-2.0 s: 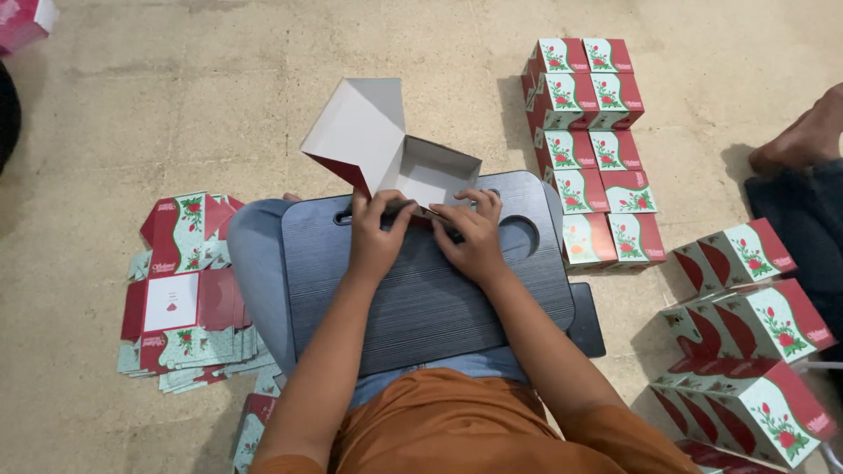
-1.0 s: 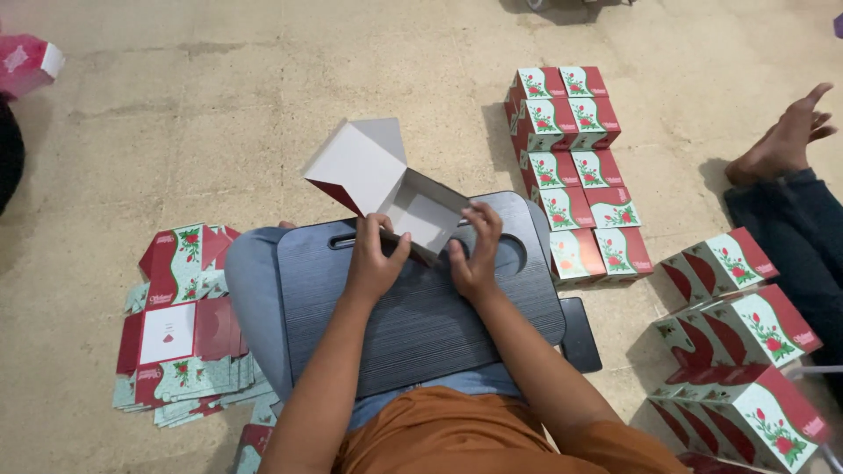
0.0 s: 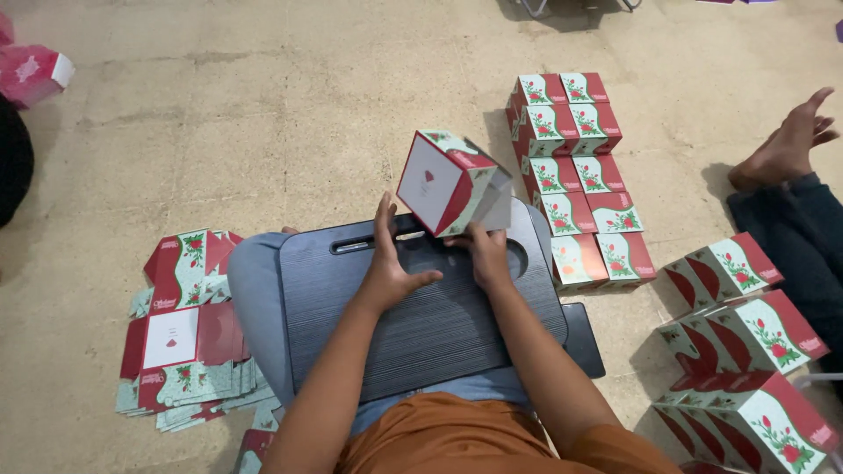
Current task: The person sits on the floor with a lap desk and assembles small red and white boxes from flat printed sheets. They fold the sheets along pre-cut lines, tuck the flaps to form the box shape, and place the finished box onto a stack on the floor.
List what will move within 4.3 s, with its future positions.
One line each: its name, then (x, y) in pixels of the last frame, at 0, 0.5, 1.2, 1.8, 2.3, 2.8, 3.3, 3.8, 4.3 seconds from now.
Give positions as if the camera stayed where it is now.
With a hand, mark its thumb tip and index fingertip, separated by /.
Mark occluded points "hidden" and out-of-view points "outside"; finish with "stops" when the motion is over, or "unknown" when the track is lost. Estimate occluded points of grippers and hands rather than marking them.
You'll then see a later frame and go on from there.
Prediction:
red and white floral box: (452, 187) (385, 200) (407, 203) (393, 219) (387, 214) (396, 228) (401, 226) (390, 214) (387, 214)
left hand: (446, 275)/(384, 195) (409, 242)/(344, 188) (414, 248)/(361, 194) (421, 250)/(348, 182) (366, 247)/(372, 203) (411, 261)/(347, 193) (419, 260)/(358, 192) (427, 265)/(355, 202) (421, 248)/(362, 217)
right hand: (464, 220)/(466, 208) (442, 254)/(421, 191) (428, 224)/(435, 197) (430, 261)/(418, 199) (432, 246)/(414, 204) (447, 241)/(412, 208) (435, 229)/(426, 201) (437, 221)/(414, 199) (444, 226)/(421, 196)

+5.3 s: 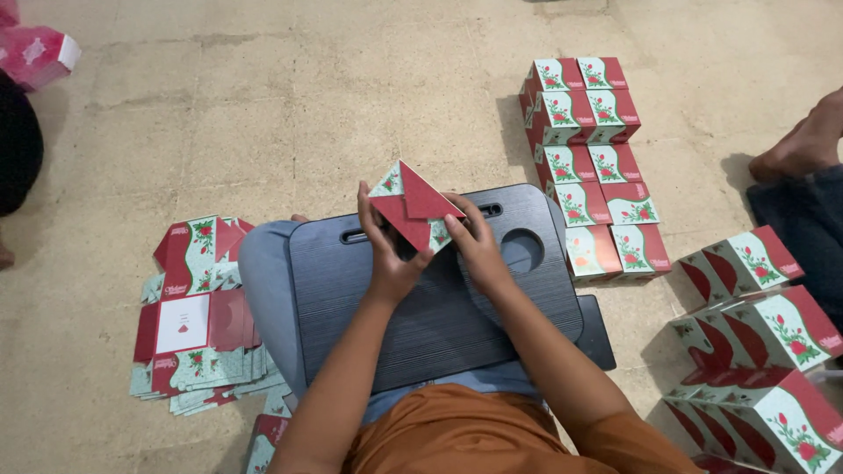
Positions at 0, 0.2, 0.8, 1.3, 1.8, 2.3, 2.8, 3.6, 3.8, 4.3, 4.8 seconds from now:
red and white floral box: (415, 208) (413, 212) (423, 214) (424, 213) (422, 209) (440, 217) (436, 211) stops
left hand: (442, 254)/(364, 192) (407, 225)/(348, 189) (418, 238)/(367, 183) (416, 241)/(368, 181) (409, 233)/(368, 182) (429, 247)/(393, 185) (429, 250)/(388, 189) (419, 246)/(379, 191) (422, 248)/(383, 191) (417, 248)/(380, 190) (408, 238)/(373, 184)
right hand: (446, 217)/(440, 195) (447, 217)/(441, 198) (457, 206)/(452, 183) (459, 206)/(452, 184) (454, 225)/(454, 209) (453, 224)/(449, 235) (435, 225)/(441, 215) (459, 210)/(459, 228) (454, 216)/(452, 233) (456, 213)/(458, 239) (448, 223)/(448, 244)

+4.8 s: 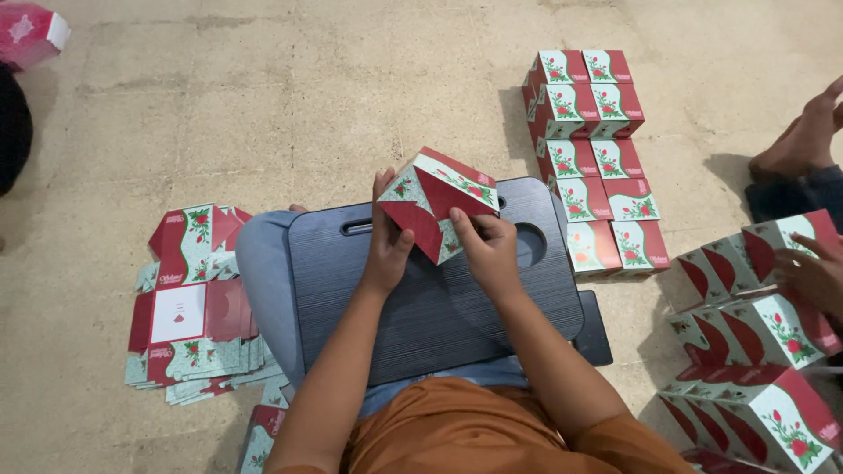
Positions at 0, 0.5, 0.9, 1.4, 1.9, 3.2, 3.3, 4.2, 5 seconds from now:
red and white floral box: (437, 203) (441, 201) (438, 201) (420, 198) (416, 203) (409, 199) (409, 199) (402, 199) (420, 180)
left hand: (412, 231)/(377, 175) (422, 233)/(393, 184) (424, 237)/(390, 186) (401, 224)/(369, 181) (396, 222)/(375, 181) (357, 192)/(406, 192) (360, 193)/(405, 191) (378, 210)/(371, 178) (369, 206)/(364, 179)
right hand: (453, 216)/(452, 238) (456, 209)/(452, 217) (447, 210)/(451, 205) (505, 201)/(501, 182) (468, 215)/(444, 189) (456, 222)/(448, 205) (448, 227)/(445, 205) (452, 213)/(438, 209) (441, 217)/(427, 202)

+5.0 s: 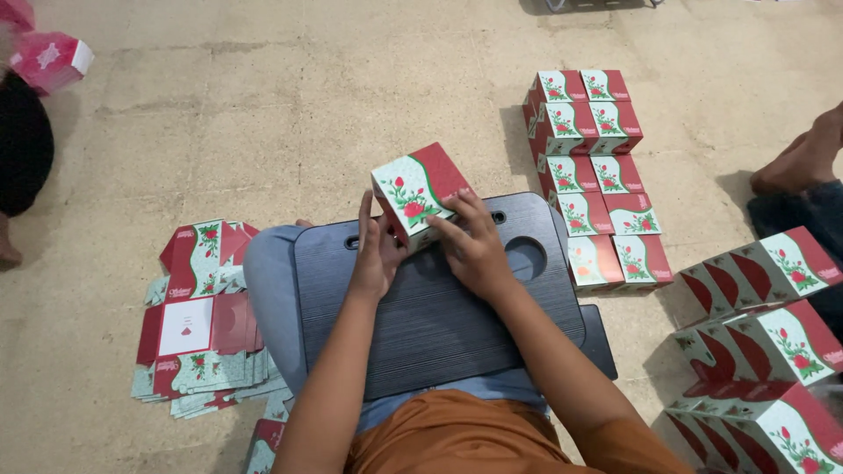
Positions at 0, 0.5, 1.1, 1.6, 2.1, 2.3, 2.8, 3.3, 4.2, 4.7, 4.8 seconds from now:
red and white floral box: (421, 195) (422, 220) (428, 246) (415, 218) (408, 235) (411, 234) (413, 235) (404, 226) (419, 200) (433, 207) (431, 205)
left hand: (372, 220)/(367, 195) (392, 232)/(395, 199) (348, 216)/(421, 216) (392, 244)/(373, 185) (390, 220)/(404, 217) (374, 226)/(391, 240) (371, 224)/(389, 240) (396, 244)/(382, 233) (401, 232)/(361, 187) (412, 229)/(385, 193) (408, 229)/(384, 196)
right hand: (442, 231)/(428, 216) (461, 227)/(469, 183) (454, 238)/(454, 215) (452, 222)/(440, 201) (438, 240)/(442, 201) (450, 231)/(460, 192) (456, 224)/(475, 182) (427, 278)/(462, 194) (474, 224)/(458, 204) (453, 235)/(469, 195) (460, 229)/(470, 194)

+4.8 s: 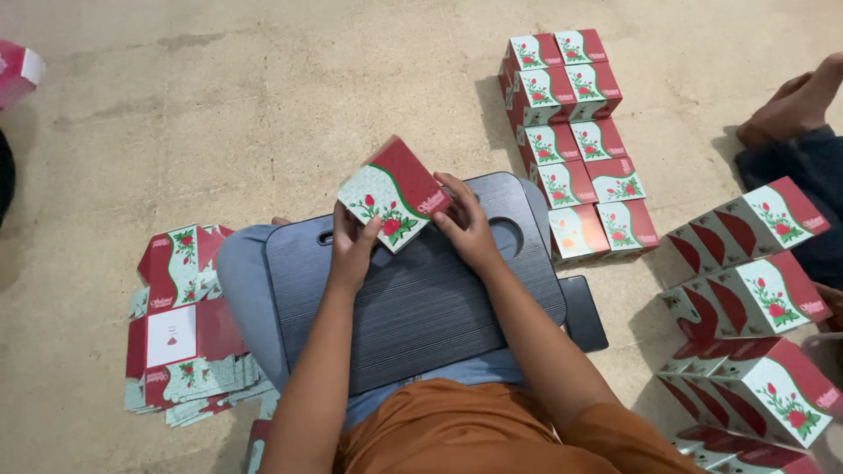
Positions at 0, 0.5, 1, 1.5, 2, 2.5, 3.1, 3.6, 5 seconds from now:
red and white floral box: (394, 192) (382, 190) (535, 119) (564, 130) (560, 126) (558, 125) stops
flat printed box sheet: (174, 332) (174, 332) (174, 332) (174, 332) (174, 332) (174, 332) (174, 332) (173, 330) (157, 342)
left hand: (377, 218)/(351, 186) (381, 222)/(339, 194) (370, 211)/(367, 196) (388, 223)/(390, 211) (388, 221)/(390, 210) (395, 221)/(395, 209) (323, 242)/(314, 226) (228, 358)/(153, 400) (175, 410)/(179, 407)
right hand: (430, 214)/(438, 176) (401, 256)/(444, 172) (517, 158)/(563, 129) (545, 151)/(581, 140) (541, 154)/(574, 137) (536, 137)/(573, 128) (450, 182)/(461, 189) stops

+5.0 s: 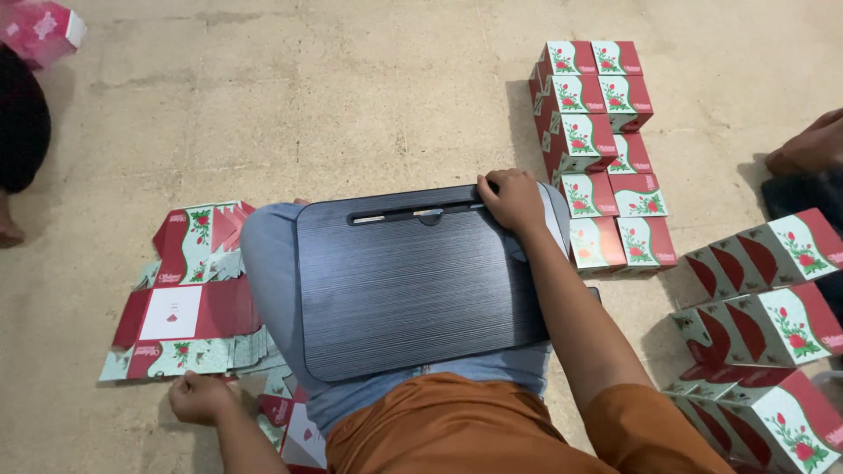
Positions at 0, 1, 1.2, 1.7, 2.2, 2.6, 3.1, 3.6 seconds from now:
flat printed box sheet: (173, 309) (167, 297) (178, 310) (176, 320) (172, 322) (168, 323) (152, 320) (95, 272)
left hand: (185, 377)/(189, 375) (162, 349)/(171, 348) (193, 363)/(194, 362) (190, 386)/(192, 380) (183, 372)/(191, 375) (181, 378)/(193, 377) (142, 365)/(153, 367) (112, 282)/(139, 299)

